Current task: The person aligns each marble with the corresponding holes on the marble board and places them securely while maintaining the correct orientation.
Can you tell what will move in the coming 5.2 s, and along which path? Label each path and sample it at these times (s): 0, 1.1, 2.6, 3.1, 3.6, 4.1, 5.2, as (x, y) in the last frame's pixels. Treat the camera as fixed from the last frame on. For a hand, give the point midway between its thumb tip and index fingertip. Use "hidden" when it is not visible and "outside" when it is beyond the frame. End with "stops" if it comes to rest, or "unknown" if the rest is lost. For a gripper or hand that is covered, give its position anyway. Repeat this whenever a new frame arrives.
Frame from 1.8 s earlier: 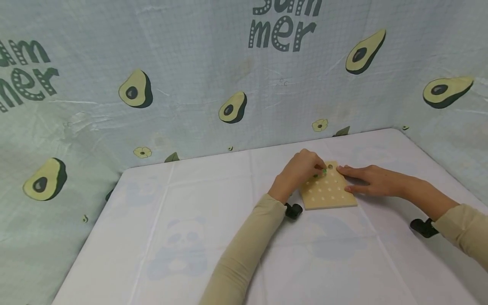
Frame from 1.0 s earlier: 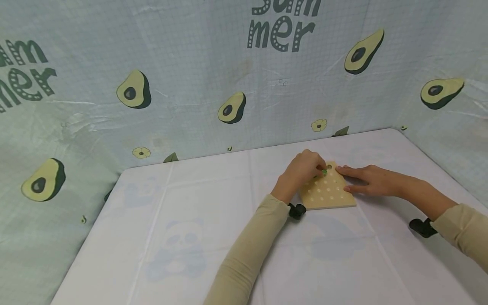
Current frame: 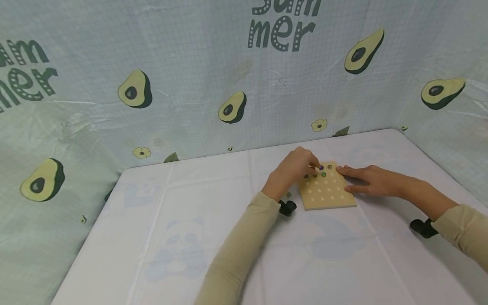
green glass marble: hidden (284, 189) (287, 186) (299, 169) (303, 167) (311, 167) (325, 170)
left hand: (315, 171) (281, 189) (285, 185) (295, 170) (299, 167) (307, 167) (322, 171)

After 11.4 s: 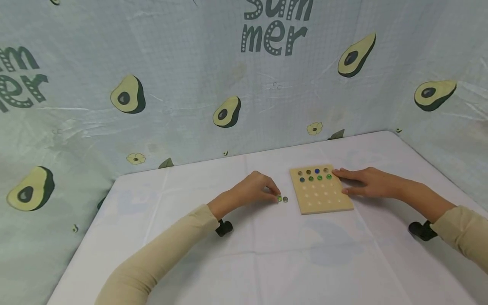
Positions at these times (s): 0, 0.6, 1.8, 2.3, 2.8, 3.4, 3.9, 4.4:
yellow-green glass marble: (280, 199) (280, 199) (284, 185) (294, 184) (298, 184) (303, 184) stops
left hand: (276, 199) (277, 199) (282, 185) (290, 185) (295, 184) (299, 184) stops

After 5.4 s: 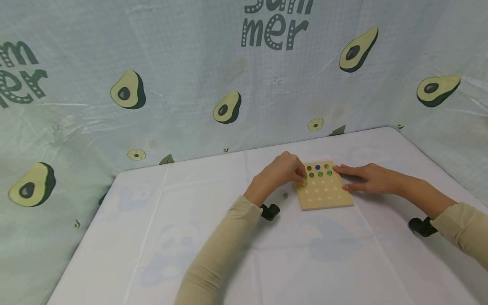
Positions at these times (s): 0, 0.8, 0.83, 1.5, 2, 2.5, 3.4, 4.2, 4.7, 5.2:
gray-brown glass marble: (286, 195) (286, 195) (286, 195) (286, 195) hidden hidden (292, 190) (296, 184) (303, 180) (309, 179)
left hand: (302, 182) (299, 182) (298, 183) (283, 194) (284, 198) (284, 199) (288, 193) (293, 187) (300, 183) (306, 181)

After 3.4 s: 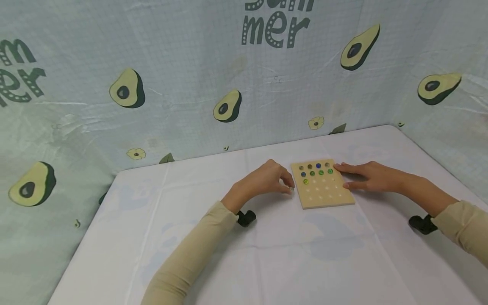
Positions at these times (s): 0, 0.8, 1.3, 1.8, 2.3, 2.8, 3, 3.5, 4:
gray-brown glass marble: (293, 189) (296, 182) (304, 179) (310, 177) (313, 178) stops
left hand: (289, 192) (294, 185) (301, 181) (306, 179) (311, 177) (311, 178) (312, 179) stops

